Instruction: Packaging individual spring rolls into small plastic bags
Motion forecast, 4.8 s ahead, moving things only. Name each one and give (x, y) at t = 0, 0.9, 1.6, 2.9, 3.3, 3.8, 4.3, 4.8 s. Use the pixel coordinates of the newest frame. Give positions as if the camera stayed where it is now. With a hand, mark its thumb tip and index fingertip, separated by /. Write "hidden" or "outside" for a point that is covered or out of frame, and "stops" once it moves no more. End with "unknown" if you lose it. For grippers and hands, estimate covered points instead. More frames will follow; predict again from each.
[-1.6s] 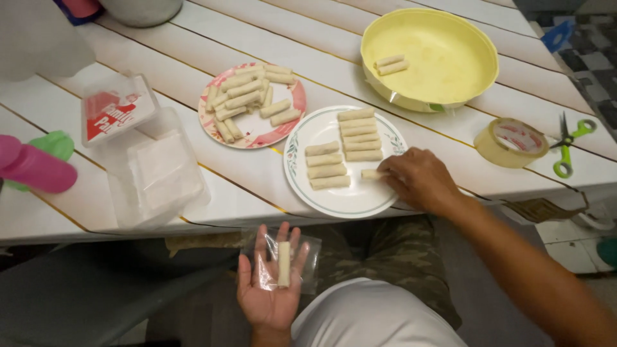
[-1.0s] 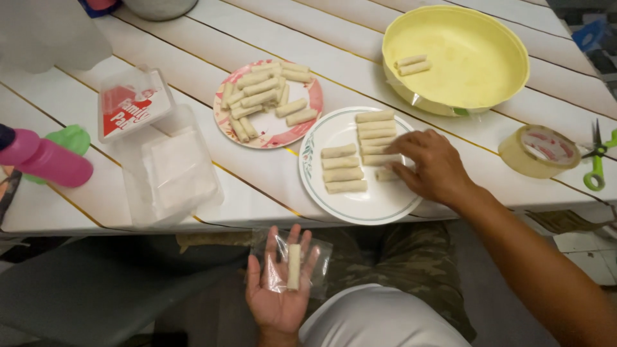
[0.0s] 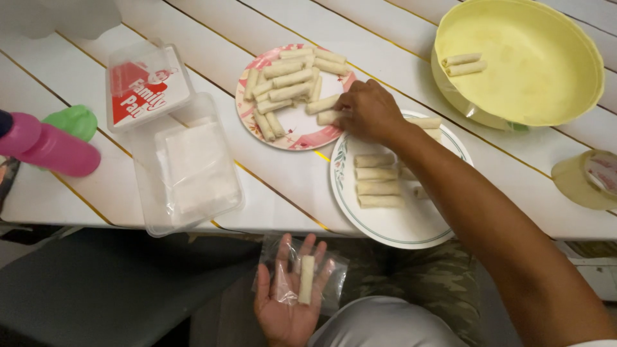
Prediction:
small clear plastic bag: (302, 276) (306, 280) (316, 289) (333, 293) (325, 282) (320, 289) (314, 288) (325, 295)
pale spring roll: (307, 280) (311, 283) (322, 295) (337, 298) (332, 287) (327, 293) (322, 293) (333, 299)
pale spring roll: (332, 118) (392, 217) (379, 213) (379, 213) (379, 213) (380, 220) (388, 275) (355, 292)
left hand: (262, 265)/(287, 238) (266, 271)/(292, 241) (277, 282)/(303, 251) (292, 286)/(318, 256) (282, 279)/(308, 242) (276, 287)/(303, 250) (270, 287)/(296, 247) (279, 294)/(307, 253)
right hand: (335, 124)/(336, 110) (397, 227)/(403, 215) (419, 233)/(429, 192) (417, 229)/(418, 199) (390, 228)/(386, 208) (390, 228)/(394, 221) (400, 291)/(393, 273) (363, 307)/(366, 292)

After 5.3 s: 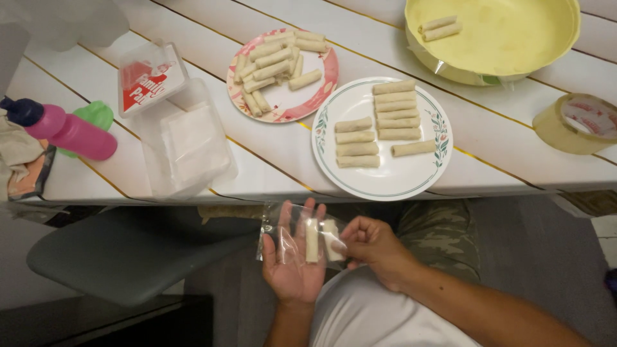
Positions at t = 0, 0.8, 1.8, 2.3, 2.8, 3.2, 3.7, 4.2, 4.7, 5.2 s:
pale spring roll: (333, 240) (333, 242) (332, 242) (324, 244) stops
left hand: (265, 235)/(287, 204) (264, 237)/(287, 206) (268, 235)/(291, 205) (267, 234)/(290, 207) (268, 236)/(292, 211) (267, 236)/(289, 211) (270, 237)/(289, 212) stops
right hand: (334, 244)/(344, 241) (336, 249)/(333, 237) (334, 247)/(340, 253) (331, 252)/(333, 250) (333, 254)/(335, 240) (335, 253)/(337, 239) (335, 253)/(339, 249) (334, 252)/(332, 241) (337, 248)/(327, 242) (332, 252)/(336, 252)

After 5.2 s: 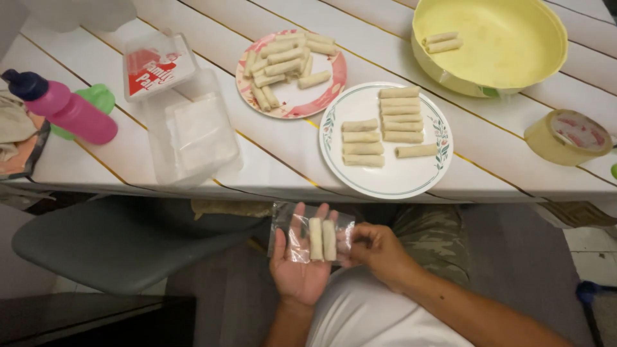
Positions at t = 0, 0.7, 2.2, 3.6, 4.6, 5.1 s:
small clear plastic bag: (310, 234) (308, 234) (311, 235) (300, 235) (300, 235) (291, 229)
pale spring roll: (315, 239) (314, 239) (314, 241) (302, 239) (302, 239) (292, 233)
pale spring roll: (329, 240) (327, 240) (326, 240) (350, 241) (414, 164) (415, 168)
left hand: (281, 230)/(301, 206) (279, 230)/(301, 208) (283, 231)/(305, 207) (269, 232)/(293, 206) (269, 231)/(292, 206) (258, 227)/(282, 201)
right hand: (338, 245)/(342, 245) (336, 241)/(334, 244) (330, 246)/(331, 248) (355, 241)/(360, 248) (421, 166)/(427, 150) (339, 92)/(335, 79)

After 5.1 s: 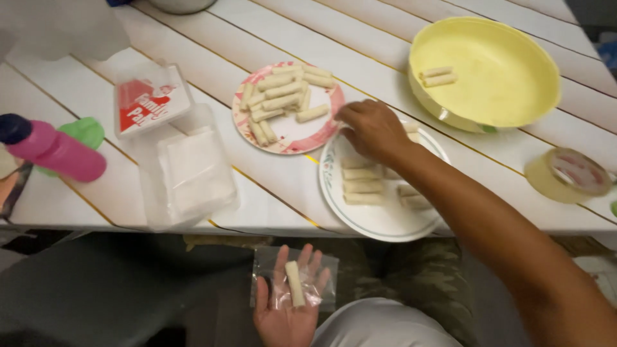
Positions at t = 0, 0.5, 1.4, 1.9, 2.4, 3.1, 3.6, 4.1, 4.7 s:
small clear plastic bag: (294, 279) (280, 270) (281, 275) (295, 276) (310, 282) (324, 280) (309, 274) (301, 275) (319, 273)
pale spring roll: (295, 283) (279, 275) (280, 280) (296, 282) (311, 287) (326, 286) (309, 279) (301, 280) (331, 277)
pale spring roll: (311, 114) (308, 116) (309, 106) (370, 210) (377, 209) (377, 209) (370, 212) stops
left hand: (260, 278)/(284, 248) (243, 271)/(270, 242) (243, 275)/(271, 246) (259, 275)/(288, 247) (273, 278)/(302, 250) (290, 277)/(316, 248) (269, 272)/(299, 242) (261, 277)/(290, 244) (289, 273)/(318, 235)
right hand: (341, 130)/(337, 118) (317, 114)/(317, 114) (321, 110)/(314, 101) (374, 215)/(376, 203) (392, 222)/(404, 195) (392, 214)/(398, 198) (374, 217)/(379, 210) (375, 222)/(380, 204) (347, 282)/(340, 273)

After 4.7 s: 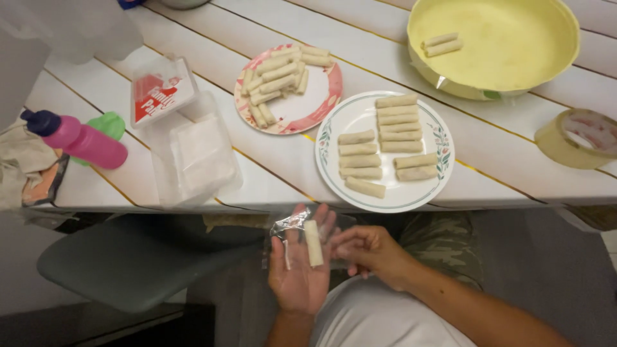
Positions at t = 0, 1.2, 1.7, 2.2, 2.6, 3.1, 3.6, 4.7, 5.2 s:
small clear plastic bag: (303, 240) (285, 241) (284, 239) (285, 241) (295, 240) (293, 251) stops
pale spring roll: (313, 243) (360, 188) (354, 154) stops
left hand: (274, 239)/(302, 206) (245, 243)/(267, 213) (244, 239)/(266, 209) (249, 245)/(270, 211) (256, 244)/(275, 210) (247, 270)/(272, 208) (267, 255)/(277, 211) (274, 269)/(281, 213) (270, 266)/(283, 209)
right hand: (338, 252)/(333, 244) (369, 191)/(373, 188) (362, 161)/(369, 150) (334, 254)/(331, 242) (333, 255)/(336, 251) (317, 273)/(301, 240) (331, 271)/(320, 263) (337, 283)/(310, 236) (338, 280)/(305, 241)

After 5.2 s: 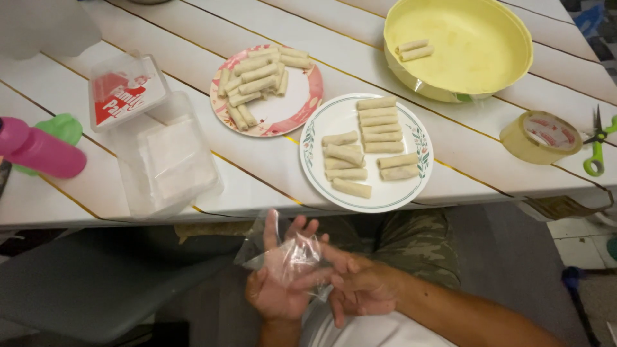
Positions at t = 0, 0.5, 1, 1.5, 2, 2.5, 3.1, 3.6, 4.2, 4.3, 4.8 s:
small clear plastic bag: (282, 253) (272, 258) (265, 261) (264, 257) (266, 256) (259, 257) stops
pale spring roll: (351, 188) (351, 188) (351, 188) (351, 188) (348, 189) (348, 190) (329, 269) (316, 265) (283, 261) (279, 261) (265, 259)
left hand: (265, 271)/(273, 212) (257, 269)/(260, 214) (244, 270)/(251, 217) (239, 266)/(249, 215) (243, 265)/(249, 215) (232, 267)/(241, 214) (227, 267)/(234, 215) (237, 267)/(237, 216) (245, 266)/(237, 220) (242, 266)/(238, 221) (243, 260)/(243, 220)
right hand: (335, 281)/(295, 244) (334, 272)/(303, 267) (351, 163)/(354, 141) (350, 177)/(349, 153) (357, 189)/(355, 180) (355, 198)/(355, 185) (335, 274)/(332, 272) (322, 267)/(318, 265) (303, 255)/(292, 262) (300, 258)/(285, 264) (299, 273)/(280, 260)

